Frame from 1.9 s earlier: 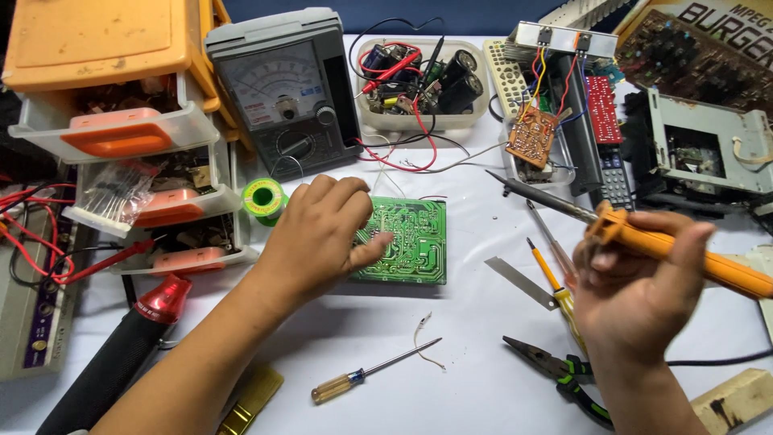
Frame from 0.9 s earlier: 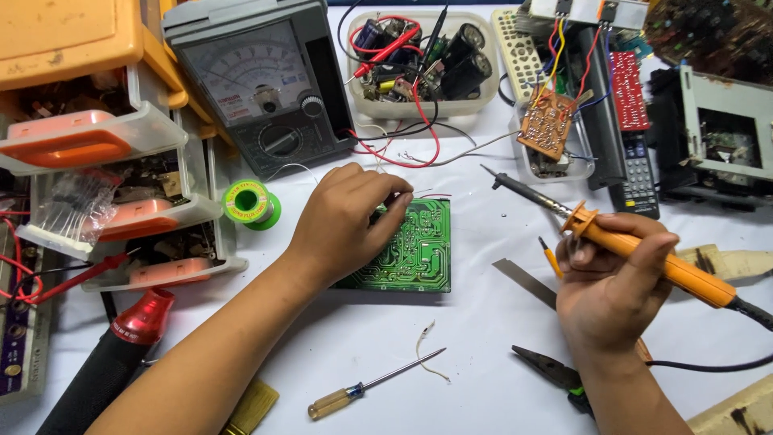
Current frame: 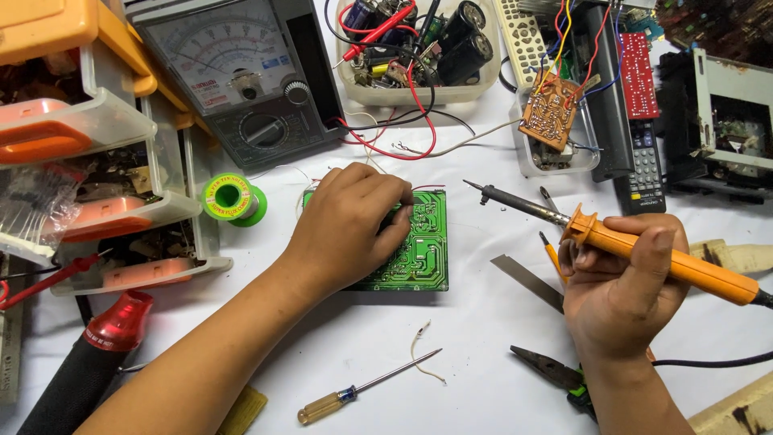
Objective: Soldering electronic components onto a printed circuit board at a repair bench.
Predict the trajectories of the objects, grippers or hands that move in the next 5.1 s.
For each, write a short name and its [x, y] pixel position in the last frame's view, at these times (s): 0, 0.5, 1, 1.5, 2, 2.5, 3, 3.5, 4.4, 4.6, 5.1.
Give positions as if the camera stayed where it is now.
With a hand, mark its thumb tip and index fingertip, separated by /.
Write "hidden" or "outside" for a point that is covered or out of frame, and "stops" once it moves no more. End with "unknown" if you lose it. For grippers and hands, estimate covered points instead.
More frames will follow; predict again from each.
orange soldering iron: [608, 238] [577, 250] [571, 246] [567, 246] [565, 246] [572, 246] [565, 244] [578, 245] [567, 245] stops
right hand: [663, 227]/[618, 232] [603, 231]/[577, 245] [598, 227]/[573, 238] [592, 226]/[567, 237] [592, 226]/[565, 235] [603, 226]/[575, 238] [594, 225]/[567, 237] [608, 226]/[579, 238] [594, 226]/[567, 238] stops

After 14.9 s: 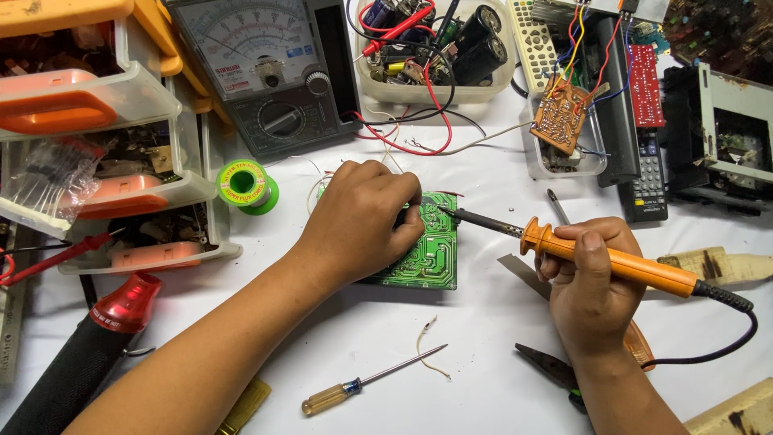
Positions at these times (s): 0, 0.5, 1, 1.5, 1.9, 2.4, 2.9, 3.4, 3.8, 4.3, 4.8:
orange soldering iron: [564, 248] [569, 249] [564, 256] [562, 259] [562, 259] [555, 262] [556, 261] [572, 262] stops
right hand: [588, 233]/[566, 243] [593, 235]/[570, 246] [587, 241]/[564, 247] [584, 246]/[563, 252] [581, 247]/[562, 252] [576, 248]/[560, 253] [577, 246]/[560, 252] [592, 247]/[573, 253] stops

